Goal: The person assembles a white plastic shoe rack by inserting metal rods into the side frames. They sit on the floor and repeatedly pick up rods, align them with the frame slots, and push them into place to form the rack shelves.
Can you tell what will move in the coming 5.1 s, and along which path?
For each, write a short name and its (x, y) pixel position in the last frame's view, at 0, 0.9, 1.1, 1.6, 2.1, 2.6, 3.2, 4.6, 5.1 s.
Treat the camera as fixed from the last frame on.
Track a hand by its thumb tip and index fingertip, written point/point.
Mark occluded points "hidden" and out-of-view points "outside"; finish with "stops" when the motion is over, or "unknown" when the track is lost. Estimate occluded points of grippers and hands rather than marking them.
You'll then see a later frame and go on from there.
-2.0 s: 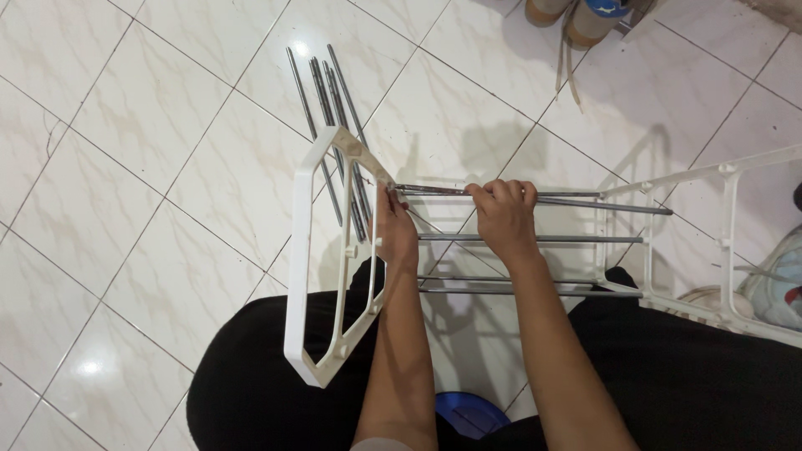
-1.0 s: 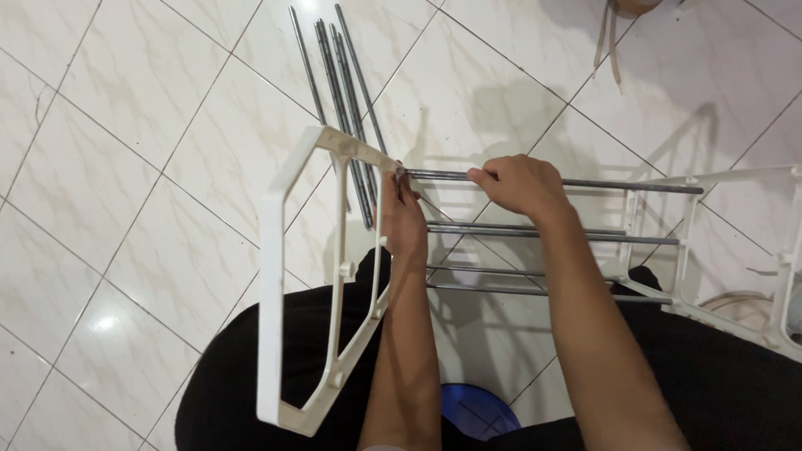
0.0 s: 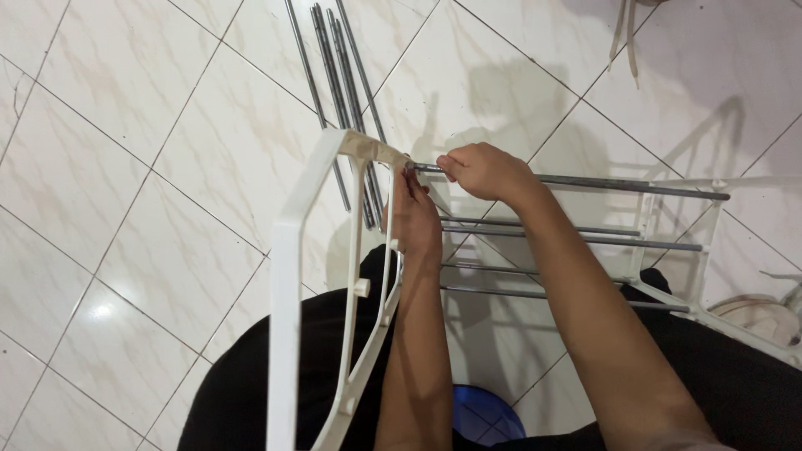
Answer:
right hand: (441, 160)/(454, 179) (445, 172)/(463, 177) (445, 168)/(464, 185) (440, 176)/(456, 177) (442, 167)/(460, 183) (434, 172)/(448, 172) (442, 163)/(451, 178) (451, 168)/(465, 169) (451, 166)/(464, 174)

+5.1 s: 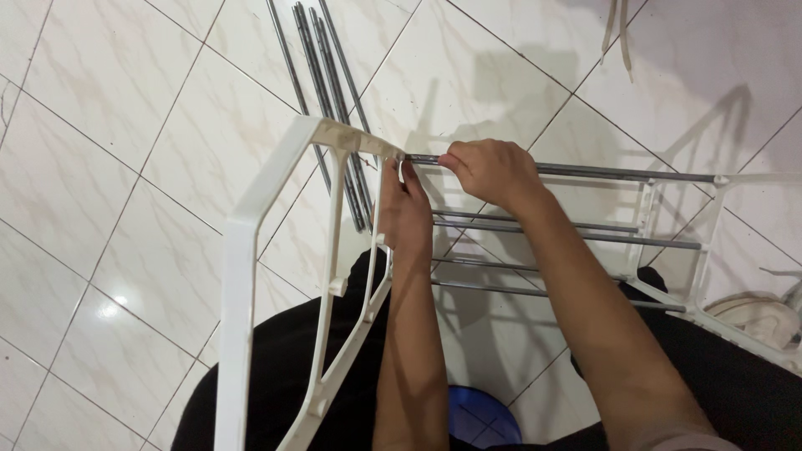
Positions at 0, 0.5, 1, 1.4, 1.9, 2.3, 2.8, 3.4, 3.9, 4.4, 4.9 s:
white plastic shoe rack: (533, 233) (533, 232) (530, 230) (532, 231) (529, 228) (529, 232) (530, 229) (541, 234) (544, 312) (548, 276) (530, 221)
metal rod: (560, 169) (558, 170) (545, 167) (546, 168) (545, 166) (548, 170) (553, 167) (529, 122) (529, 122) (530, 119) (525, 107)
left hand: (409, 163)/(399, 159) (428, 158)/(402, 159) (418, 156)/(390, 156) (417, 155)/(388, 149) (422, 156)/(387, 149) (423, 157)/(388, 149) (426, 155)/(396, 139) (491, 214)/(457, 176) (596, 355)/(599, 338) (571, 296)/(569, 273) (593, 215)/(596, 198)
right hand: (443, 158)/(458, 165) (444, 159)/(460, 169) (438, 167)/(466, 169) (440, 158)/(465, 174) (432, 161)/(450, 161) (432, 157)/(445, 166) (438, 147)/(451, 160) (546, 211)/(566, 192) (614, 309)/(636, 292) (645, 267)/(673, 251) (722, 217)/(745, 202)

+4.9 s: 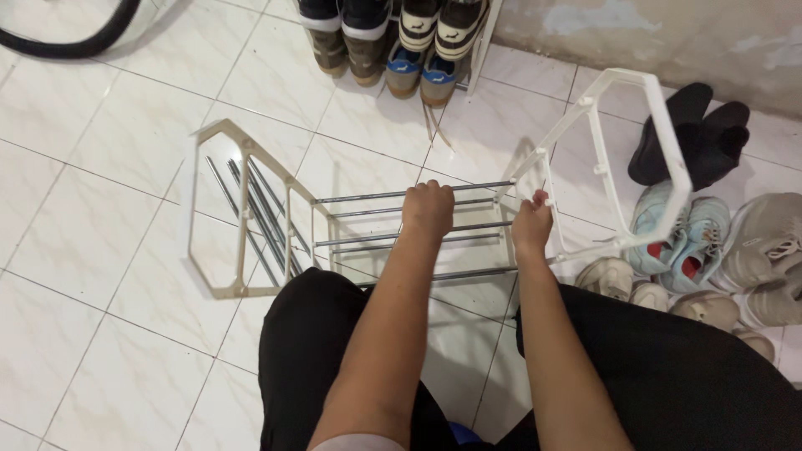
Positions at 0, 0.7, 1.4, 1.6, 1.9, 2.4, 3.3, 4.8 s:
white plastic shoe rack: (420, 234) (415, 241) (407, 249) (406, 248) (408, 250) (406, 249) (422, 238) (421, 235)
metal rod: (415, 192) (404, 205) (387, 219) (388, 218) (390, 218) (388, 219) (421, 195) (418, 192)
left hand: (441, 207)/(441, 199) (479, 199)/(486, 177) (496, 192)/(477, 196) (495, 189)/(477, 194) (493, 185)/(476, 191) (493, 188)/(476, 193) (456, 187)/(445, 186) (452, 188)/(447, 191)
right hand: (528, 202)/(537, 192) (504, 188)/(510, 182) (501, 183)/(496, 189) (501, 182)/(496, 188) (500, 184)/(498, 185) (499, 181)/(496, 183) (512, 180)/(530, 183) (482, 180)/(518, 189)

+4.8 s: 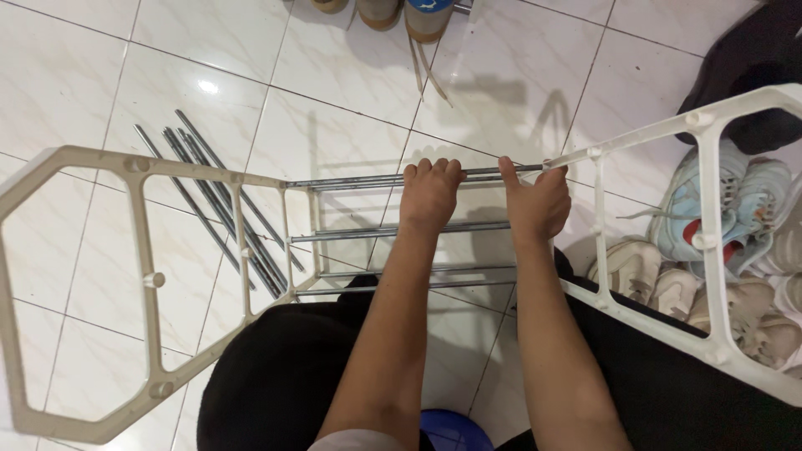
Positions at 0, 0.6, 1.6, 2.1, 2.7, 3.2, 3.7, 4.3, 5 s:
white plastic shoe rack: (420, 231) (431, 229) (425, 228) (432, 221) (427, 218) (434, 208) stops
metal rod: (195, 207) (195, 207) (195, 207) (195, 207) (195, 207) (195, 207) (207, 206) (201, 235) (322, 355)
left hand: (459, 175)/(452, 178) (356, 171)/(307, 166) (350, 175)/(284, 180) (357, 167)/(276, 168) (362, 294)/(348, 286) (302, 299)/(287, 294) (289, 270)/(280, 275) (303, 297)/(298, 289) (307, 329)/(293, 337)
right hand: (498, 164)/(544, 175) (506, 166)/(548, 182) (497, 165)/(545, 182) (506, 159)/(562, 168) (395, 271)/(402, 239) (336, 318)/(332, 304) (322, 285)/(327, 267) (267, 277)/(273, 262) (430, 311)/(441, 297)

